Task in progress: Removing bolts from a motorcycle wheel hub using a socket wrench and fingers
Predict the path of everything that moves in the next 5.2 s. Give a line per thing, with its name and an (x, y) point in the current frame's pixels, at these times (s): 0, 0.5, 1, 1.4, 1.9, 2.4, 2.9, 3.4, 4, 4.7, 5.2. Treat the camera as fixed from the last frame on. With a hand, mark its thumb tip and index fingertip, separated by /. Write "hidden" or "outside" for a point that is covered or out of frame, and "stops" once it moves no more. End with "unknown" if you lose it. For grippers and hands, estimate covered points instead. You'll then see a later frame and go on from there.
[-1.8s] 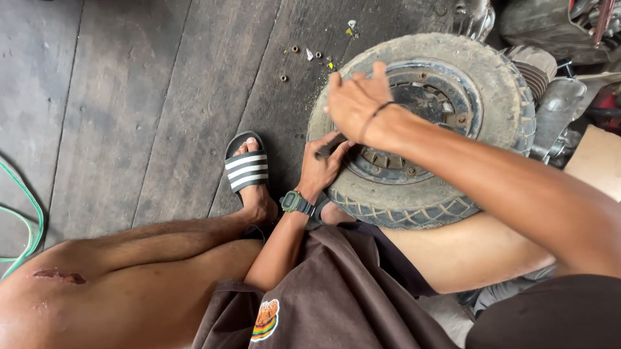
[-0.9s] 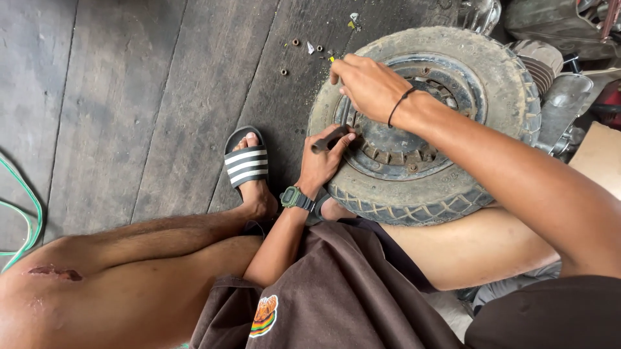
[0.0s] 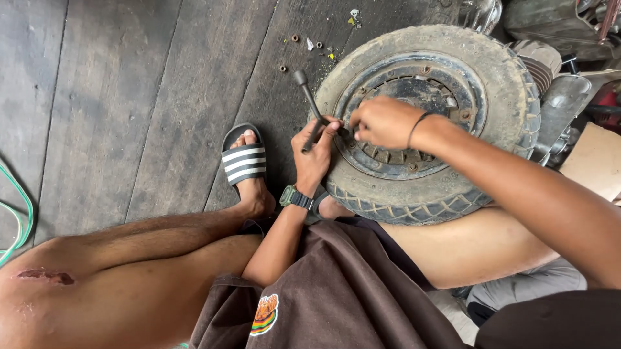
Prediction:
Y-shaped socket wrench: (319, 119) (274, 98) (258, 70) (271, 60) (237, 62) (332, 46) (339, 55) (346, 62) (345, 59) (351, 71) (355, 57)
small rusty nut: hidden hidden hidden (323, 73) (283, 69) stops
left hand: (338, 121)/(339, 120) (288, 97)/(292, 93) (266, 67)/(271, 64) (273, 63)/(279, 62) (247, 57)/(253, 54) (330, 69)/(333, 55) (356, 74)/(360, 69) (304, 52)/(302, 33) (350, 69)/(332, 78) (340, 74)/(332, 70) (367, 77)/(356, 74)
right hand: (359, 135)/(362, 132) (354, 149)/(360, 143) (354, 150)/(359, 145) (322, 83)/(324, 78) (294, 68)/(294, 59) (321, 59)/(337, 51) (362, 71)/(360, 69) (363, 73)/(367, 79) (349, 69)/(369, 77) (352, 44)/(383, 9) (350, 79)/(364, 57)

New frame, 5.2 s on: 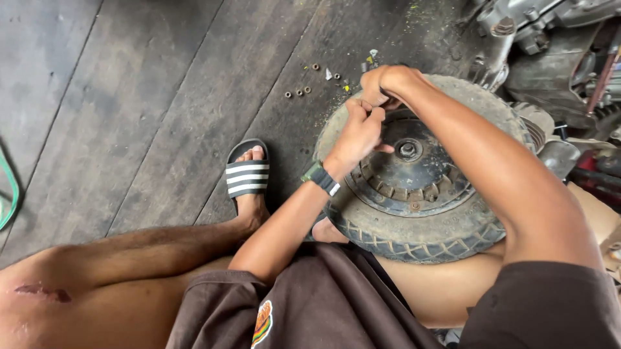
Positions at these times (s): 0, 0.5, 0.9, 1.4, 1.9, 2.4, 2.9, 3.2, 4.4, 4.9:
Y-shaped socket wrench: (370, 92) (341, 111) (358, 101) (356, 107) (369, 106) (359, 95) (362, 105) (366, 117) (358, 98) (363, 100)
left hand: (382, 113)/(370, 109) (344, 131)/(344, 120) (354, 119)/(354, 122) (364, 113)/(361, 111) (375, 116)/(367, 112) (376, 114)/(359, 116) (372, 115)/(369, 108) (363, 118)/(370, 119) (373, 114)/(370, 110) (373, 117)/(367, 107)
right hand: (361, 111)/(376, 93) (348, 110)/(351, 111) (361, 99)/(359, 106) (368, 107)/(354, 111) (368, 111)/(384, 108) (355, 85)/(381, 81) (373, 97)/(365, 100) (366, 84)/(385, 62) (370, 86)/(359, 95) (366, 81)/(362, 88)

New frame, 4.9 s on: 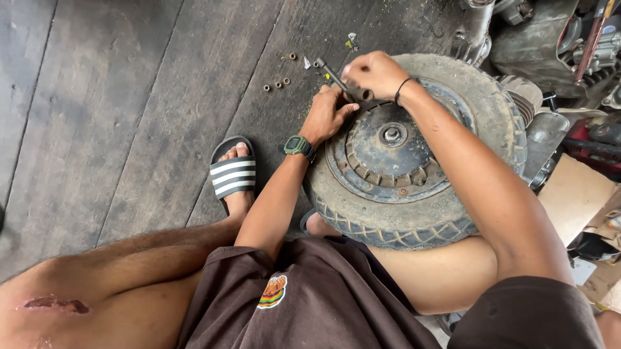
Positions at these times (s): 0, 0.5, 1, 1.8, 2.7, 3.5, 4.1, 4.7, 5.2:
Y-shaped socket wrench: (344, 88) (349, 88) (343, 88) (346, 82) (349, 87) (347, 86) (353, 77) (345, 84) (345, 92)
left hand: (357, 106)/(350, 96) (353, 106)/(347, 103) (355, 103)/(351, 88) (342, 90)/(348, 75) (345, 101)/(353, 74) (364, 80)/(339, 88) (350, 83)/(345, 74) (348, 91)/(339, 76) (340, 67)/(346, 53)
right hand: (345, 68)/(342, 76) (343, 102)/(353, 92) (345, 102)/(342, 95) (350, 95)/(349, 101) (347, 98)/(344, 96) (352, 90)/(356, 94) (350, 96)/(343, 97) (348, 97)/(341, 99) (349, 95)/(344, 94)

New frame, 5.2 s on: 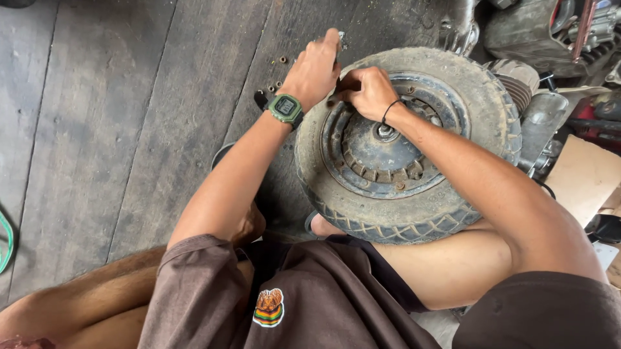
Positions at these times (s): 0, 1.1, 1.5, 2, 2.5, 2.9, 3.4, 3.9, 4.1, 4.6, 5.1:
Y-shaped socket wrench: (337, 89) (337, 85) (347, 84) (338, 85) (340, 78) (332, 73) (339, 67) (337, 85) (337, 82) (341, 74) (335, 84)
left hand: (330, 65)/(334, 51) (329, 78)/(339, 58) (346, 91)/(338, 74) (331, 73)/(336, 48) (340, 87)/(320, 85) (339, 75)/(331, 96) (332, 80)/(328, 78) (323, 71)/(336, 62) (329, 91)/(332, 69) (344, 84)/(332, 77) (327, 65)/(335, 49)

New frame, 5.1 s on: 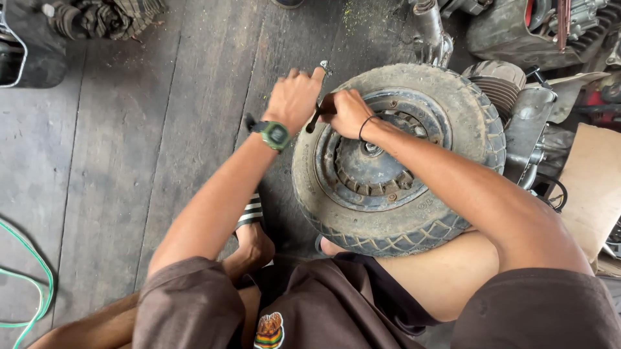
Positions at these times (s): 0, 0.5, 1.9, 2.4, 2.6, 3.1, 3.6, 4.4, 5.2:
Y-shaped socket wrench: (318, 109) (315, 102) (320, 104) (315, 102) (320, 105) (321, 103) (228, 95) (206, 115) (215, 113)
left hand: (308, 93)/(314, 78) (318, 105)/(305, 103) (323, 113)/(308, 109) (316, 97)/(309, 99) (298, 96)/(294, 85) (320, 108)/(312, 108) (232, 91)/(224, 100) (210, 116)/(204, 115) (220, 115)/(214, 114)
right hand: (322, 115)/(320, 119) (318, 122)/(318, 118) (322, 113)/(318, 113) (319, 115)/(317, 114) (321, 116)/(321, 107) (321, 121)/(323, 117) (342, 121)/(347, 129) (338, 129)/(341, 127) (342, 129)/(339, 129)

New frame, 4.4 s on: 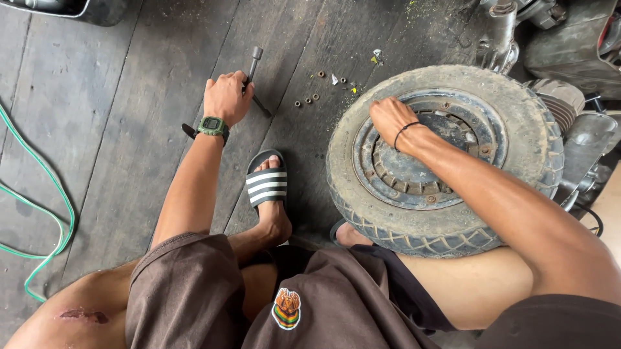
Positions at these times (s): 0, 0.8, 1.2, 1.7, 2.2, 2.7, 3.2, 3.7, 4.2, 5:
small rusty nut: hidden hidden hidden hidden hidden (335, 96) (318, 93) (318, 93) (318, 93) hidden
left hand: (252, 85)/(245, 83) (261, 86)/(255, 84) (261, 87)/(254, 85) (261, 91)/(253, 87) (256, 83)/(253, 85) (255, 88)/(256, 84) (302, 103)/(305, 97) (357, 128)/(354, 114) (357, 129)/(355, 113) (344, 103)/(343, 102)
right hand: (380, 121)/(382, 120) (383, 122)/(380, 121) (375, 126)/(387, 116) (383, 124)/(378, 121) (393, 113)/(388, 128) (335, 101)/(335, 96) (350, 96)/(348, 91) (381, 130)/(386, 125) (372, 129)/(380, 117) (394, 99)/(395, 97)

